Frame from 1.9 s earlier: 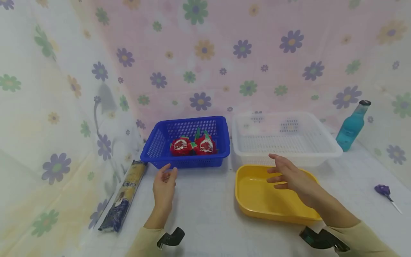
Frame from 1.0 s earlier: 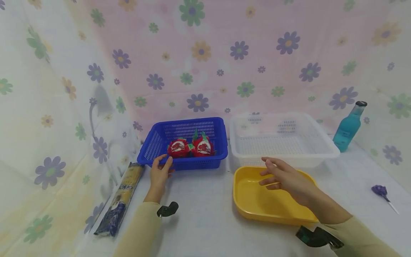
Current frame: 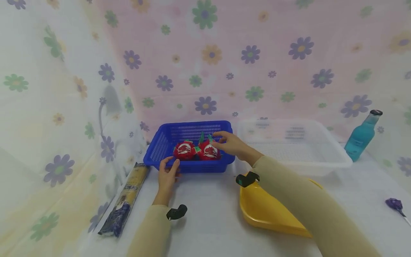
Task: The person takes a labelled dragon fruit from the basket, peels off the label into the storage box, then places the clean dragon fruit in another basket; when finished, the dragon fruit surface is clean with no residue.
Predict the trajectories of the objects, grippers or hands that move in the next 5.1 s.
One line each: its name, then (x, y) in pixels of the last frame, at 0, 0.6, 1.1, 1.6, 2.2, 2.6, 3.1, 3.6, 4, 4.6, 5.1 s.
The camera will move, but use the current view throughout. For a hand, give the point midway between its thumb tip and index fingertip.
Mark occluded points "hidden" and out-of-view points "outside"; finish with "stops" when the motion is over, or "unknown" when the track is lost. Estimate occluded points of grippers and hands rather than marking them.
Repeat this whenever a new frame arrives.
red dragon fruit with green tips: (209, 150) (207, 150) (207, 149) (206, 149) (207, 150) (208, 149) (218, 139) (227, 164) (225, 178) (219, 193) (210, 205)
round red and white label: (210, 151) (209, 150) (209, 149) (208, 148) (208, 148) (209, 146) (219, 136) (230, 160) (228, 175) (224, 190) (214, 203)
right hand: (217, 140) (210, 144) (210, 145) (208, 145) (207, 147) (208, 145) (214, 134) (224, 159) (222, 173) (216, 190) (207, 202)

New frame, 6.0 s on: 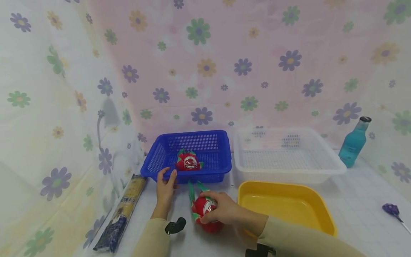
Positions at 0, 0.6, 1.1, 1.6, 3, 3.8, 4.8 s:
left hand: (175, 170) (195, 187) (211, 202) (213, 199) stops
right hand: (203, 209) (209, 202) (217, 199) (217, 199) (219, 201) stops

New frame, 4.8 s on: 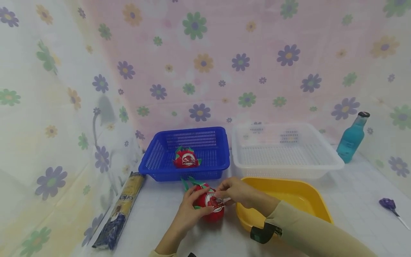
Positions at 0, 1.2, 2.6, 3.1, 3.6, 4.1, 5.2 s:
round red and white label: (215, 202) (216, 202) (224, 194) (246, 189) (253, 196) (251, 198) (251, 199)
right hand: (220, 196) (221, 196) (225, 189) (252, 184) (260, 191) (259, 195) (259, 201)

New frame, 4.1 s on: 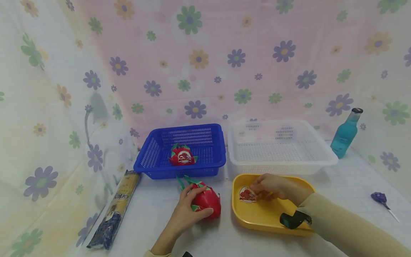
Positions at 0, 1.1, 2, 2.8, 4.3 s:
red dragon fruit with green tips: (205, 202) (205, 202) (206, 208) stops
left hand: (213, 198) (213, 198) (214, 206) (208, 202) (204, 203)
right hand: (255, 191) (255, 198) (254, 198) (277, 176) (310, 156)

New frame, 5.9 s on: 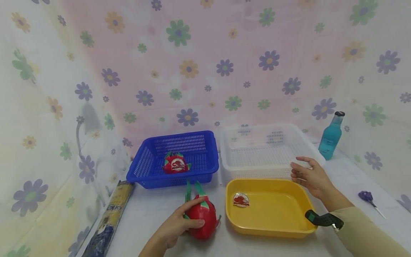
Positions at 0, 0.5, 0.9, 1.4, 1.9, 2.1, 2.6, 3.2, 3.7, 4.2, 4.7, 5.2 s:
red dragon fruit with green tips: (201, 217) (201, 218) (203, 217) (207, 218) (208, 210) (207, 204) (217, 184) (232, 161) (240, 150) (255, 145) (286, 153) (286, 153)
left hand: (208, 210) (208, 209) (205, 209) (209, 209) (209, 200) (208, 196) (219, 175) (234, 153) (243, 142) (256, 136) (257, 137) (262, 141)

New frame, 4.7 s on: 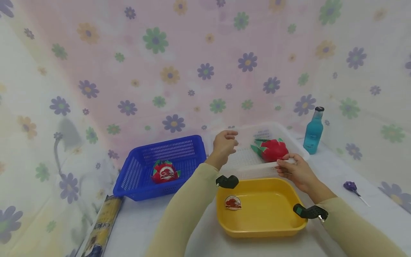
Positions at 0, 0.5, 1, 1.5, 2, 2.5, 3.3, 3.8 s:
left hand: (242, 138) (247, 142) (244, 145) (216, 159) (169, 183) (138, 185) (140, 185) (141, 185)

